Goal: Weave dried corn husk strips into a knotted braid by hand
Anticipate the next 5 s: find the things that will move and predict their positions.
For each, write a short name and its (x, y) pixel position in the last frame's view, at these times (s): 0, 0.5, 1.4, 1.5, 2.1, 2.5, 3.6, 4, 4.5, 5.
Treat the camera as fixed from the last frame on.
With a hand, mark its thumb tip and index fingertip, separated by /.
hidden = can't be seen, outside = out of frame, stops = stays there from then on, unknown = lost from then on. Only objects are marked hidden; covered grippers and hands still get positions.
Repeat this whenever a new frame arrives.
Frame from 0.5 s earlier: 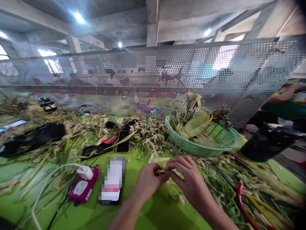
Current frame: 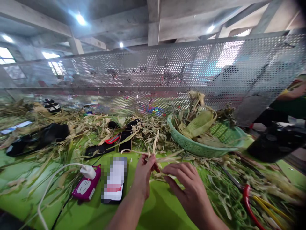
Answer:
corn husk braid: (155, 165) (152, 164) (149, 159) (150, 159) (163, 164) (164, 165) (169, 176) (175, 178) (181, 183) (164, 165)
left hand: (155, 154)/(154, 158) (153, 155)/(153, 160) (150, 151)/(149, 155) (151, 151)/(150, 156) (160, 158)/(161, 165) (164, 161)/(167, 166) (180, 185)/(180, 183) (183, 186)/(182, 188) (187, 190)/(185, 198) (163, 160)/(169, 162)
right hand: (166, 176)/(162, 173) (158, 179)/(153, 176) (154, 199)/(154, 205) (156, 202)/(154, 209) (173, 161)/(174, 172) (171, 165)/(170, 165) (169, 170)/(167, 169) (173, 165)/(174, 168) (178, 161)/(180, 166) (171, 165)/(172, 166)

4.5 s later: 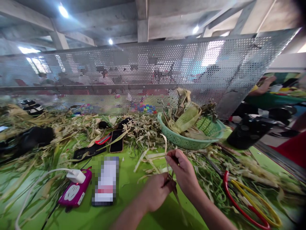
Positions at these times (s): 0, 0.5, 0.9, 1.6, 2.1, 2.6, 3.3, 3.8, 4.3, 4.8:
corn husk braid: (170, 176) (154, 161) (153, 160) (153, 158) (152, 159) (152, 159) (156, 160) (156, 161) (161, 165) (163, 164)
left hand: (175, 182)/(173, 189) (152, 155)/(158, 157) (152, 156)/(157, 157) (153, 156)/(156, 156) (154, 157)/(155, 154) (152, 156)/(155, 154) (156, 159)/(158, 158) (160, 160)/(160, 159) (165, 164)/(167, 167) (161, 162)/(165, 164)
right hand: (167, 155)/(169, 160) (160, 160)/(161, 160) (160, 159)/(163, 166) (164, 157)/(164, 154) (159, 168)/(159, 171) (157, 164)/(160, 170) (162, 158)/(161, 159) (162, 159)/(164, 161) (163, 157)/(164, 160) (165, 154)/(167, 158)

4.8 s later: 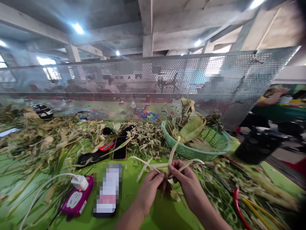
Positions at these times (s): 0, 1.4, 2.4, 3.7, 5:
corn husk braid: (167, 175) (160, 170) (165, 177) (161, 175) (156, 169)
left hand: (165, 173)/(169, 176) (161, 168)/(162, 169) (170, 178)/(172, 171) (166, 172)/(165, 176) (160, 168)/(160, 171)
right hand: (169, 165)/(171, 169) (163, 170)/(165, 178) (166, 171)/(167, 173) (163, 182)/(156, 181) (163, 177)/(159, 173)

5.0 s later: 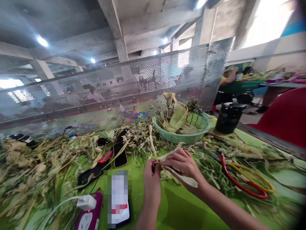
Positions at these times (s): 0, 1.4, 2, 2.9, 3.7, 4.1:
corn husk braid: (157, 163) (162, 164) (165, 166) (163, 168) (164, 171) (162, 173)
left hand: (161, 161)/(162, 164) (164, 169)/(167, 168) (167, 167)/(170, 170) (164, 170)/(166, 172) (165, 172)/(166, 178) (164, 174)/(167, 177)
right hand: (165, 168)/(160, 165) (163, 164)/(165, 166) (171, 154)/(170, 157) (173, 167)/(174, 173) (170, 166)/(173, 173) (167, 171)/(167, 171)

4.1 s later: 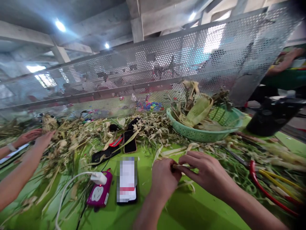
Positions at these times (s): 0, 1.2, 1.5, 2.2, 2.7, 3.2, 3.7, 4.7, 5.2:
corn husk braid: (174, 167) (176, 166) (177, 166) (174, 167) (173, 164) (165, 161) (165, 162) (172, 157) (173, 157)
left hand: (176, 169)/(179, 172) (179, 170)/(181, 174) (178, 170)/(179, 174) (174, 168)/(178, 175) (176, 167)/(179, 170) (165, 150)/(164, 153) (166, 152)/(167, 155) (173, 153)/(175, 159) (171, 153)/(171, 159)
right hand: (180, 166)/(180, 166) (181, 165)/(183, 169) (181, 165)/(183, 170) (181, 166)/(177, 169) (182, 162)/(178, 163) (174, 169)/(168, 170) (170, 170)/(169, 165) (179, 154)/(177, 158) (185, 149)/(188, 158)

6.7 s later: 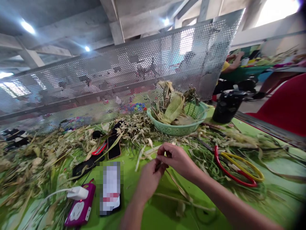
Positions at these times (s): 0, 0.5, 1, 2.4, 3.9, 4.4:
corn husk braid: (162, 161) (162, 159) (150, 154) (147, 154) (156, 152) (153, 153)
left hand: (167, 164)/(167, 164) (165, 161)/(169, 166) (150, 152)/(152, 150) (146, 151)/(149, 149) (155, 155)/(158, 153) (152, 154)/(152, 153)
right hand: (159, 157)/(160, 158) (160, 150)/(160, 150) (155, 156)/(155, 156) (157, 159)/(159, 163) (159, 146)/(161, 152) (157, 160)/(155, 159)

